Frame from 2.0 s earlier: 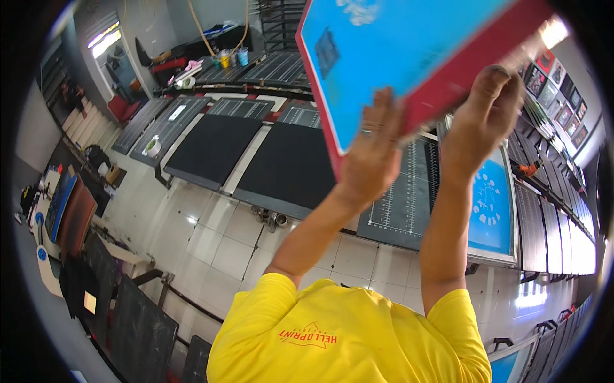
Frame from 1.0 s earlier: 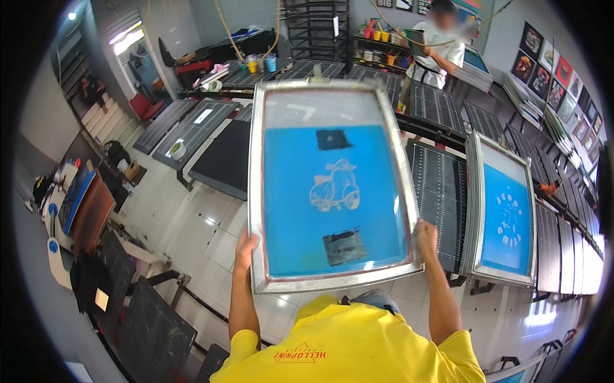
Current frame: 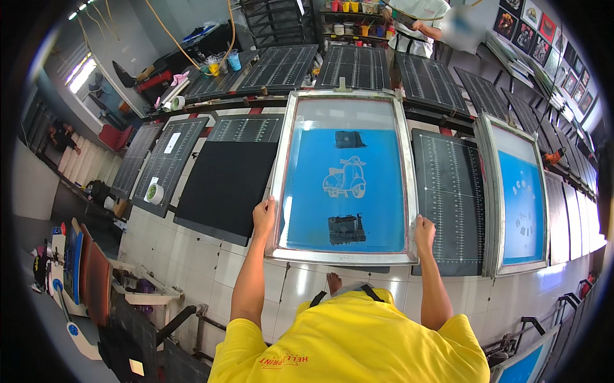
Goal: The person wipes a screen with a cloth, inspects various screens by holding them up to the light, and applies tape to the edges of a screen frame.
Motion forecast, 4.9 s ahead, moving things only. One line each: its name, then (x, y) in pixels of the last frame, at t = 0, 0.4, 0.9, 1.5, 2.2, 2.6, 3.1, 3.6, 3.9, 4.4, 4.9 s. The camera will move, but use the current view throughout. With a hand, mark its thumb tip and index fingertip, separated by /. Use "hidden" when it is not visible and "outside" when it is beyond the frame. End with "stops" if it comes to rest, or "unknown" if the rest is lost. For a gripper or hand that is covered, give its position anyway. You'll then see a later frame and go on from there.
black cloth: hidden hidden hidden hidden hidden (140, 109) (154, 108) (153, 107) (137, 105) (144, 126) (148, 121)
left hand: (272, 196)/(271, 210) (272, 197)/(272, 206) (272, 202)/(271, 205) (164, 232)/(168, 229) (129, 191)/(130, 189) (139, 134)/(140, 132) (155, 111)/(155, 109) (151, 106)/(152, 106) (130, 104)/(132, 104) (145, 114)/(145, 114) (163, 105)/(164, 108)
right hand: (420, 216)/(419, 225) (417, 219)/(416, 230) (422, 218)/(424, 221) (253, 176)/(253, 172) (175, 167)/(177, 166) (185, 166)/(187, 168) (187, 170)/(190, 173) (184, 173)/(188, 173) (185, 171)/(188, 172) (187, 171)/(188, 171) (179, 171)/(182, 168)

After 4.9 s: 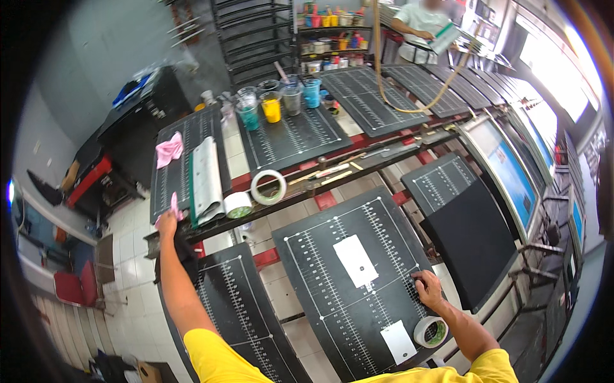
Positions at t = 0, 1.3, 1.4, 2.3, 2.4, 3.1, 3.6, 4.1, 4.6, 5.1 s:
pink cloth: (174, 208) (547, 308) (546, 295) (548, 235) (547, 224) (522, 192) (522, 200) stops
left hand: (166, 210)/(167, 215) (553, 324)/(549, 290) (549, 299)/(544, 276) (521, 229)/(515, 218) (517, 224)/(509, 212) (507, 220)/(499, 214) stops
right hand: (416, 281)/(414, 276) (514, 324)/(510, 304) (525, 305)/(522, 294) (551, 226)/(546, 223) (548, 216)/(545, 213) (521, 196)/(520, 195) (521, 203)/(519, 202) (524, 196)/(522, 193) (521, 205)/(520, 203) (526, 198)/(525, 195)

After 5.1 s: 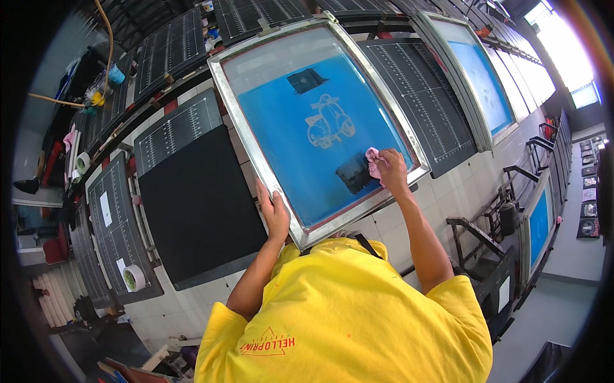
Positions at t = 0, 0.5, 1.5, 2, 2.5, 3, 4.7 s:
pink cloth: (374, 163) (358, 177) (340, 196) (367, 168) (327, 180) (355, 180) (356, 180)
right hand: (380, 162)/(379, 156) (363, 181)/(362, 177) (353, 195)/(352, 189) (373, 163)/(365, 166) (329, 181)/(330, 176) (356, 180)/(357, 180) (354, 179)/(355, 177)

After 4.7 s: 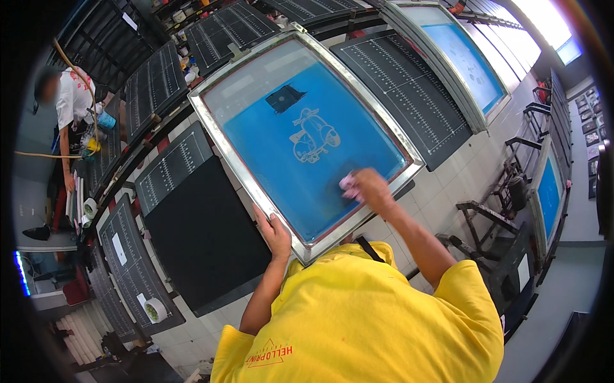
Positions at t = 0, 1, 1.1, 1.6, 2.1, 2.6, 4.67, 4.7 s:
pink cloth: (350, 187) (325, 197) (321, 197) (319, 198) (319, 213) (320, 215) (321, 226) (321, 226)
left hand: (273, 215)/(255, 203) (303, 208)/(304, 210) (291, 205)/(295, 207) (283, 193)/(283, 190) (294, 199)/(292, 195) (302, 215)/(302, 206) (324, 229)/(321, 218) (323, 228)/(320, 217)
right hand: (348, 186)/(348, 184) (335, 184)/(331, 175) (337, 185)/(333, 176) (335, 197)/(325, 187) (327, 218)/(317, 209) stops

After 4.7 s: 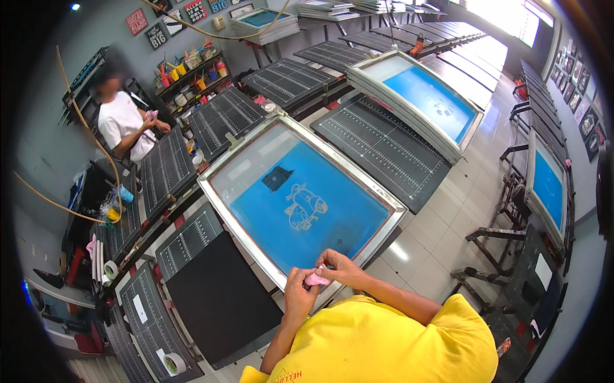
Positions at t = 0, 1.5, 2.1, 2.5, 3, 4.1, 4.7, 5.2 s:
pink cloth: (317, 280) (323, 274) (319, 266) (318, 271) (319, 264) (334, 260) (329, 255) (326, 250)
left hand: (319, 281)/(314, 272) (323, 281)/(316, 271) (316, 272)/(319, 267) (315, 275)/(315, 267) (315, 266)/(311, 259) (333, 263)/(327, 260) (326, 258)/(321, 254) (328, 256)/(321, 248)
right hand: (318, 268)/(316, 266) (326, 269)/(319, 264) (320, 272)/(325, 263) (323, 283)/(323, 271) (327, 271)/(322, 260) (342, 265)/(336, 254) (336, 261)/(329, 249) (334, 254)/(329, 245)

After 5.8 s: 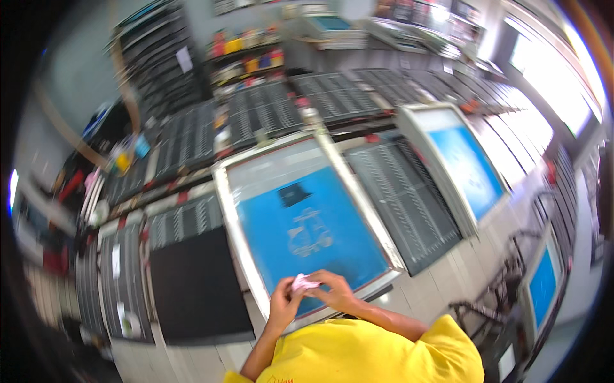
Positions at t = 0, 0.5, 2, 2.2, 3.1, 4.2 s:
pink cloth: (304, 283) (321, 281) (392, 172) (446, 124) (450, 119) (344, 235)
left hand: (305, 288)/(300, 279) (305, 286)/(303, 278) (264, 264)/(268, 261) (260, 272)/(261, 269) (263, 279)/(262, 275) (255, 260)/(244, 250)
right hand: (309, 290)/(308, 279) (328, 282)/(325, 273) (392, 170)/(391, 160) (453, 117)/(464, 108) (452, 113)/(462, 95) (345, 231)/(341, 226)

